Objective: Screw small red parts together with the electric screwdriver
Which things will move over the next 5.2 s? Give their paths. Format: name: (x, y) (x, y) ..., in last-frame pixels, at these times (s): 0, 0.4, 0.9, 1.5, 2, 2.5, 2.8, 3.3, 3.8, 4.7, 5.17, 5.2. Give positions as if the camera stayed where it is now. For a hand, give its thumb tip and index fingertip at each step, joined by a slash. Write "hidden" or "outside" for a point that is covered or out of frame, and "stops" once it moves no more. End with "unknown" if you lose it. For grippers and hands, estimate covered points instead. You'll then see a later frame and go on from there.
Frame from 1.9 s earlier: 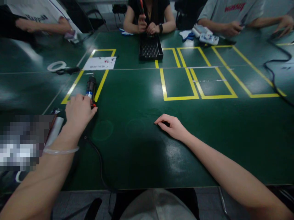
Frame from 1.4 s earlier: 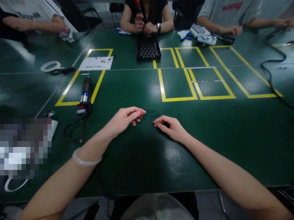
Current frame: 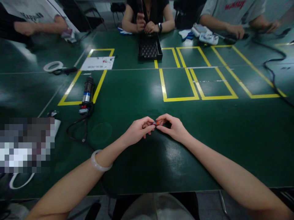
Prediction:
black electric screwdriver with blue and silver label: (87, 95) (87, 95) (87, 95) (100, 97) (140, 107) (146, 108) (146, 108) (145, 106) (137, 104) (88, 93) (85, 94) (85, 94)
small red part: (157, 123) (157, 124) (157, 124) (156, 123) (158, 120) (155, 122) (155, 122) (155, 122) hidden hidden (89, 106) (88, 105)
left hand: (156, 127)/(156, 126) (149, 122)/(151, 121) (85, 112)/(78, 119) (121, 112)/(114, 118) (154, 132)/(146, 135) (155, 136)/(149, 139) (155, 137)/(149, 140) (158, 124)/(158, 118) (144, 121)/(144, 121) (97, 106)/(95, 104) (93, 106)/(85, 105) (93, 105)/(84, 105)

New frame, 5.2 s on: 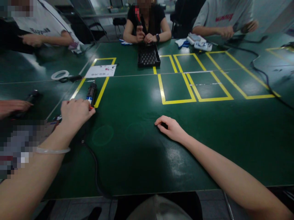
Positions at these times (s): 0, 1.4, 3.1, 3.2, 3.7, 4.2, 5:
black electric screwdriver with blue and silver label: (90, 98) (90, 99) (90, 99) (90, 99) (100, 101) (133, 108) (145, 112)
small red part: (92, 109) (153, 127) (155, 124) (155, 124) (155, 124) (155, 123) (153, 127)
left hand: (96, 109)/(88, 109) (154, 129)/(152, 127) (92, 120)/(87, 117) (92, 121)/(80, 120) (114, 116)/(108, 122) (147, 133)/(140, 136) (155, 141)/(148, 144)

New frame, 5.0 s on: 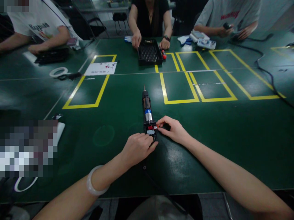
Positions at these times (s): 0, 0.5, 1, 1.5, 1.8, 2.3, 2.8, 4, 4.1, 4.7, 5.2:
black electric screwdriver with blue and silver label: (148, 112) (147, 112) (145, 111) (111, 102) (91, 97) (86, 99) stops
small red part: (156, 127) (154, 128) hidden hidden hidden (88, 110) (141, 119) (158, 127) stops
left hand: (157, 143)/(150, 144) (152, 129)/(150, 124) (153, 128)/(152, 126) (119, 117)/(118, 114) (100, 110)/(98, 107) (94, 112)/(85, 112) (143, 117)/(143, 116) (157, 130)/(157, 128) stops

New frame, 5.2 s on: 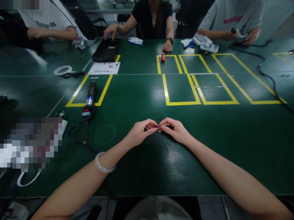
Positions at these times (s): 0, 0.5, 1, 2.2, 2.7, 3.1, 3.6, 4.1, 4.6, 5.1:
black electric screwdriver with blue and silver label: (90, 98) (90, 98) (90, 98) (98, 100) (133, 107) (148, 112) (149, 112) (149, 110) (122, 100) (90, 93)
small red part: (158, 127) (158, 127) (158, 126) (159, 124) (159, 124) (158, 126) (156, 127) (156, 126) (133, 118) (111, 109)
left hand: (158, 129)/(158, 127) (157, 128)/(157, 126) (156, 130)/(158, 123) (113, 115)/(106, 120) (147, 129)/(140, 132) (157, 139)/(151, 142) (157, 142)/(149, 144) (157, 127)/(158, 125) (128, 117)/(128, 115) (100, 106)/(93, 102)

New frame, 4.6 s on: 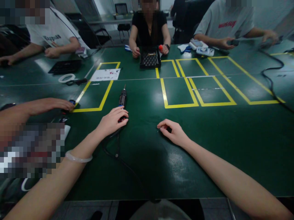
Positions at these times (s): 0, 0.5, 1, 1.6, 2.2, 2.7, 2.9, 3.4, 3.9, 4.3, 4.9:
black electric screwdriver with blue and silver label: (122, 105) (92, 100) (90, 100) (90, 101) (90, 101) (90, 101) (90, 101) (90, 101) (95, 101) (116, 108) (146, 115)
small red part: (132, 121) (111, 114) (92, 107) (155, 128) (155, 130) (155, 130) (155, 129) (156, 127) (157, 127) (156, 126) (157, 129)
left hand: (128, 121)/(128, 119) (101, 111)/(95, 107) (100, 109)/(94, 109) (153, 130)/(154, 126) (153, 127)/(155, 125) (154, 132)/(155, 129) (155, 133)/(155, 129) (103, 114)/(96, 109) (105, 118)/(99, 123) (135, 125)/(128, 130) (155, 144)/(148, 147)
right hand: (161, 129)/(158, 128) (161, 129)/(158, 129) (161, 129)/(158, 129) (158, 130)/(155, 127) (158, 131)/(157, 130) (156, 133)/(156, 129) (157, 132)/(156, 129) (158, 130)/(157, 127) (158, 130)/(157, 126) (158, 128)/(157, 125) (157, 131)/(155, 128)

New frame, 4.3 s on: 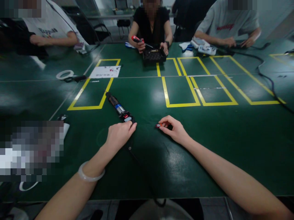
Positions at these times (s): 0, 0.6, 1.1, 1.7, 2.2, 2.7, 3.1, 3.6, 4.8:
black electric screwdriver with blue and silver label: (118, 107) (148, 114) (148, 114) (144, 112) (115, 106) (89, 101) (86, 103) stops
small red part: (158, 125) (159, 128) (154, 129) hidden hidden hidden (88, 115) (144, 120) (156, 131)
left hand: (136, 124)/(129, 129) (157, 144)/(150, 146) (150, 132)/(145, 136) (151, 129)/(150, 128) (122, 120)/(120, 120) (93, 116)/(94, 110) (93, 117)/(85, 114) (145, 118)/(149, 116) (156, 133)/(155, 131)
right hand: (160, 128)/(160, 125) (159, 130)/(157, 127) (161, 131)/(156, 128) (161, 131)/(157, 129) (162, 130)/(158, 129) (161, 130)/(158, 130) (161, 130)/(158, 130) (161, 129)/(158, 128) (159, 134)/(157, 130)

